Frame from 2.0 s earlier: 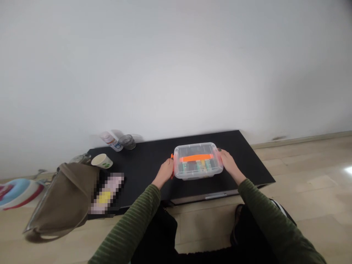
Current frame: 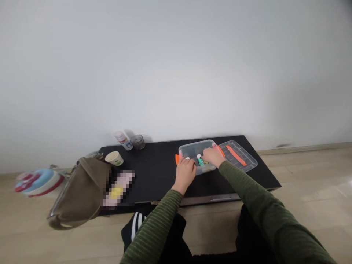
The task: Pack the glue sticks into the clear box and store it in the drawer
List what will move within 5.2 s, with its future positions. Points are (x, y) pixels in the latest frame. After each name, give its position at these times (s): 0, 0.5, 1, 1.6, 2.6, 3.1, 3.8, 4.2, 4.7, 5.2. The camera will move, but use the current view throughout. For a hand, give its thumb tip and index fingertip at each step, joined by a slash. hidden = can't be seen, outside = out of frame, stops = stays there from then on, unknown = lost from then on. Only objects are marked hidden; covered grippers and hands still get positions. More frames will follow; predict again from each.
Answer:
green and white glue stick: (200, 160) (198, 163) (197, 165) (195, 161) (212, 175) (224, 166) (225, 165) stops
yellow glue stick: hidden hidden (195, 160) hidden hidden hidden (228, 171) (223, 172) stops
left hand: (193, 165)/(196, 166) (192, 166)/(193, 167) (192, 165)/(193, 167) (192, 165)/(193, 167) (205, 162)/(205, 168) (222, 179)/(217, 174) (220, 175)/(215, 167) (214, 181)/(212, 167) (203, 186)/(200, 179) (194, 178)/(193, 172)

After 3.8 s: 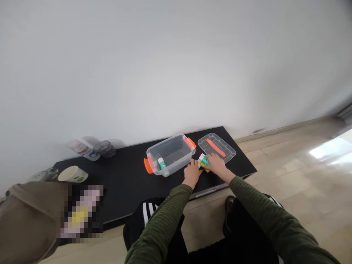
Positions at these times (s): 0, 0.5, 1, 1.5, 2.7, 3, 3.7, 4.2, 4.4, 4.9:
green and white glue stick: (162, 164) (162, 164) (162, 164) hidden (213, 155) (207, 157) (208, 159) (205, 161) stops
yellow glue stick: (206, 169) (198, 173) stops
white glue cap: hidden (197, 167) hidden hidden (188, 167) stops
left hand: (202, 171)/(196, 163) (196, 178)/(192, 164) (184, 187)/(181, 179) (172, 180)/(172, 173) (188, 177)/(187, 175) (187, 176)/(189, 170) (188, 173)/(187, 164) (189, 183)/(189, 180) (195, 216)/(198, 215) (166, 164)/(174, 187)
right hand: (205, 167)/(206, 158) (205, 160)/(205, 154) (167, 165)/(166, 162) unknown

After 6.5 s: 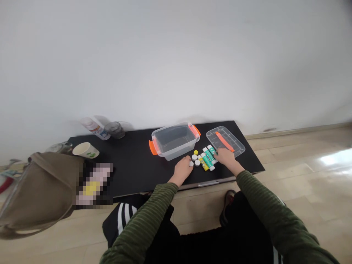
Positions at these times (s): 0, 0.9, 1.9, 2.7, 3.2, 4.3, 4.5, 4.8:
green and white glue stick: (213, 152) (211, 151) (213, 160) (216, 150) stops
white glue cap: (191, 164) (194, 152) (201, 153) (212, 147) stops
white glue cap: (197, 162) (197, 162) (197, 162) (197, 162) (197, 162) (197, 165) (196, 163) (195, 153)
left hand: (190, 166)/(191, 163) (192, 151)/(193, 151) (199, 154)/(198, 151) (196, 168)/(197, 163) (196, 168)/(198, 164) (196, 168)/(198, 165) (196, 166)/(197, 163) (197, 155)/(194, 154)
right hand: (216, 155)/(217, 154) (214, 153)/(212, 149) (209, 160)/(205, 162) (215, 155)/(218, 154) (213, 155)/(214, 152) (209, 157)/(210, 156) stops

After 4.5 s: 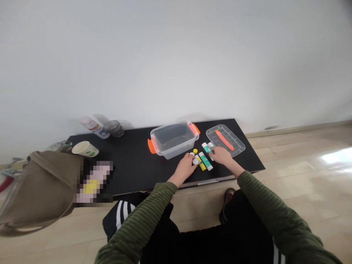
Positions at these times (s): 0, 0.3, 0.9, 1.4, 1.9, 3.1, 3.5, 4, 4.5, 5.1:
green and white glue stick: (207, 149) (209, 151) (204, 156) (204, 156) (204, 159) (208, 150) stops
white glue cap: (195, 161) (194, 152) (192, 149) (194, 152) (194, 155) (205, 147) stops
left hand: (195, 165)/(196, 162) (196, 154)/(193, 152) (194, 151)/(194, 148) (197, 154)/(195, 151) (197, 158)/(195, 154) (189, 161)/(193, 155) (190, 161)/(191, 157) (190, 161)/(190, 158) (189, 159)/(189, 156) (192, 151)/(191, 150)
right hand: (210, 154)/(212, 155) (208, 155)/(210, 156) (205, 157)/(204, 157) (206, 157)/(204, 156) (204, 159)/(203, 161) (210, 153)/(213, 150) (212, 152)/(211, 149) (205, 161)/(207, 158) (206, 160)/(208, 159) (203, 161)/(204, 158)

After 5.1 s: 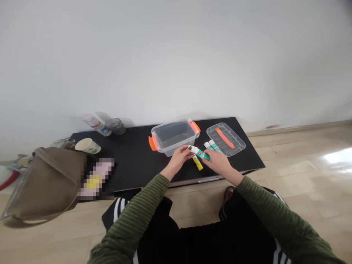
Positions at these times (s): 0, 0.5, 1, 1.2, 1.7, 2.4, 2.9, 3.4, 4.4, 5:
clear plastic box with orange latches: (174, 137) (174, 137) (174, 137) (174, 137) (174, 137) (174, 137) (174, 137) (174, 137) (174, 137) (176, 144)
yellow glue stick: (198, 164) (198, 164) (198, 164) (198, 164) (198, 164) (200, 163) (199, 158) (200, 157) (203, 151) (206, 145)
yellow glue cap: (195, 149) (195, 149) (195, 149) (195, 149) (197, 148) (197, 146) (192, 149) (192, 149) (198, 143) (204, 133)
white glue cap: (191, 148) (193, 150) (198, 152) (201, 148) (203, 148) (205, 147) (205, 147) (205, 147) (205, 147) hidden
left hand: (192, 148)/(192, 148) (194, 150)/(194, 148) (200, 152)/(200, 149) (197, 150)/(198, 147) (195, 152)/(199, 148) (197, 149)/(199, 144) (192, 149)/(192, 148) (195, 150)/(193, 149) (179, 141)/(179, 135) (161, 154)/(155, 144)
right hand: (203, 159)/(204, 155) (203, 159)/(203, 156) (202, 164)/(204, 164) (205, 158)/(209, 157) (205, 157)/(208, 154) (196, 161)/(200, 158) (198, 161)/(202, 160) (200, 161)/(202, 159) (202, 152)/(203, 156) (203, 147)/(204, 146)

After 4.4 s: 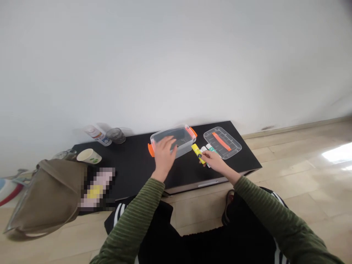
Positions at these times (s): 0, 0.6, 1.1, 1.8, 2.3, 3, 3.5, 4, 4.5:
clear plastic box with orange latches: (173, 142) (175, 150) (178, 157) (179, 157) (174, 158) stops
green and white glue stick: (205, 152) (205, 152) (205, 152) (205, 152) (205, 152) (202, 152) (180, 151) (179, 160) (173, 165)
yellow glue stick: (198, 153) (200, 146) (165, 156) (161, 171) stops
yellow glue cap: (194, 147) (199, 137) (162, 151) (160, 166) stops
white glue cap: (203, 149) hidden hidden hidden hidden (199, 147) (177, 143) (176, 155) (171, 159)
left hand: (176, 146)/(176, 141) (160, 160)/(154, 151) (157, 160)/(154, 162) (158, 161)/(157, 169) (152, 161)/(151, 168) (152, 162)/(151, 168) (156, 163)/(155, 168) stops
right hand: (199, 155)/(200, 159) (199, 151)/(201, 150) (171, 160)/(174, 156) (170, 161)/(171, 160) (206, 150)/(206, 149) (200, 153)/(205, 152) (181, 149)/(185, 149) (179, 162)/(182, 159) (180, 154)/(179, 154)

